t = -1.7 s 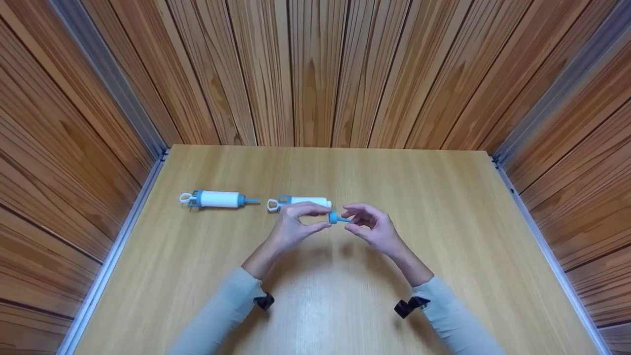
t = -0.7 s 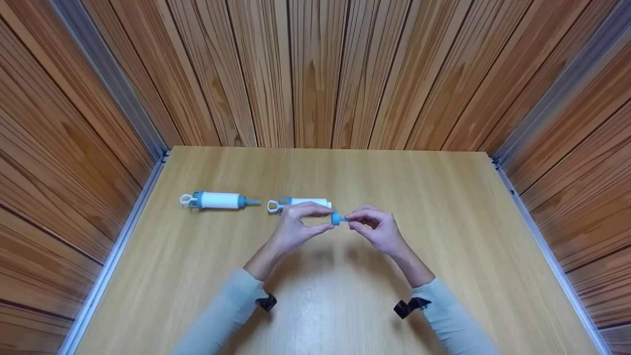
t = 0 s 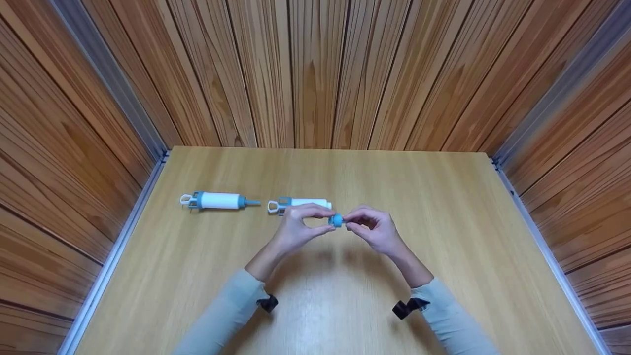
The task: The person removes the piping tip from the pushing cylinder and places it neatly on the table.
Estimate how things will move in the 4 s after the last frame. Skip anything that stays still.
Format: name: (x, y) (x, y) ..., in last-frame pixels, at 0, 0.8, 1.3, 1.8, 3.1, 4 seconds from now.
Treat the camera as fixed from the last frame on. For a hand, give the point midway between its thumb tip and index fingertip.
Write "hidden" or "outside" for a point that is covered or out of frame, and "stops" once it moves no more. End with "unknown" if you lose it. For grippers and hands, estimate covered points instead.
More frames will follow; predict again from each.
blue piping tip: (341, 221) (343, 219) (339, 219) (338, 220) (345, 205) (359, 184)
blue screw ring: (337, 221) (341, 219) (344, 219) (347, 217) (376, 207) (399, 191)
left hand: (340, 221) (344, 220) (343, 220) (340, 220) (345, 206) (358, 184)
right hand: (350, 224) (349, 221) (350, 221) (353, 219) (383, 210) (406, 193)

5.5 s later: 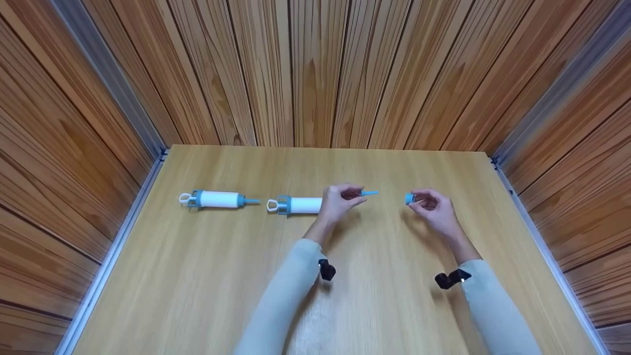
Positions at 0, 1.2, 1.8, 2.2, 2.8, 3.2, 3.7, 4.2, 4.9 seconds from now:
blue piping tip: (369, 193) (374, 209) (371, 212) stops
blue screw ring: (409, 199) (416, 208) (414, 211) (416, 214) stops
left hand: (369, 193) (376, 209) (371, 212) (371, 212) (371, 212) (371, 212) (372, 212) (372, 205) (361, 193)
right hand: (415, 200) (422, 209) (422, 212) (423, 215) (423, 214) (423, 214) (422, 214) (425, 209) (421, 204)

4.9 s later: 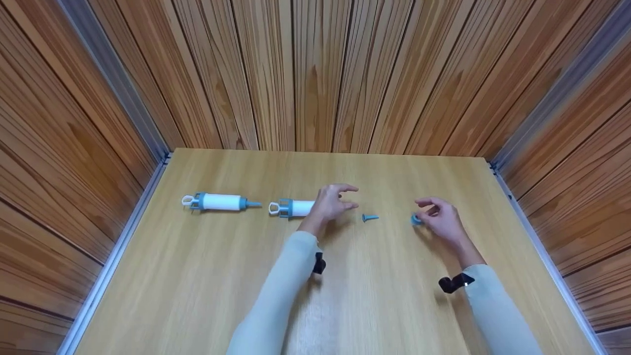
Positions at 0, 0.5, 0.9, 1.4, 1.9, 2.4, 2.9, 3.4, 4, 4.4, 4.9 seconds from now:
left hand: (361, 196) (346, 193) (330, 187) (305, 180) (285, 178) (266, 181) (253, 187) (243, 198) (238, 207) stops
right hand: (421, 208) (408, 207) (395, 204) (379, 205) (372, 205) (370, 208) (374, 209) (378, 213) stops

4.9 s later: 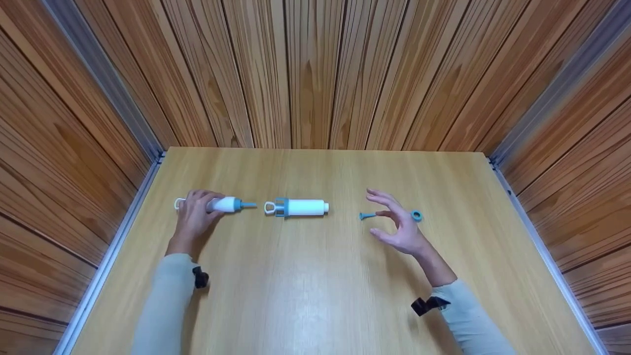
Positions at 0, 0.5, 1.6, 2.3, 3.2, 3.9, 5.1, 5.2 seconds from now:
white and blue piping syringe: (217, 204) (218, 203) (231, 203) (252, 204) (277, 208) (294, 212) (314, 219) (315, 218)
left hand: (229, 204) (230, 203) (242, 203) (263, 205) (289, 210) (308, 215) (327, 221) (327, 220)
right hand: (375, 215) (375, 211) (370, 211) (361, 214) (354, 214) (348, 217) (343, 222) (344, 222)

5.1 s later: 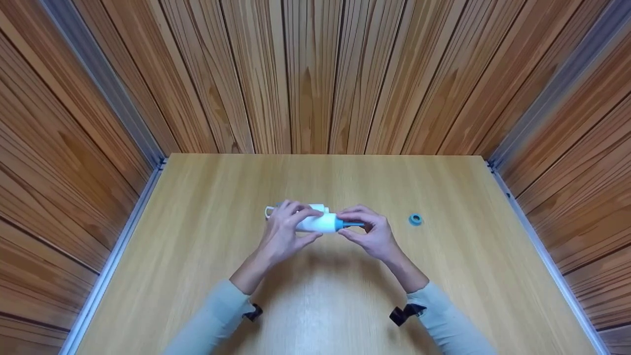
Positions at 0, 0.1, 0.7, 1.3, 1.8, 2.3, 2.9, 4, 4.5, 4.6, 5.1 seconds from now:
white and blue piping syringe: (314, 223) (315, 222) (319, 224) (323, 229) (327, 226) stops
right hand: (343, 225) (344, 225) (349, 225) (354, 228) (358, 225) (358, 221) (359, 223) (361, 225) (362, 227) (362, 228) (364, 222)

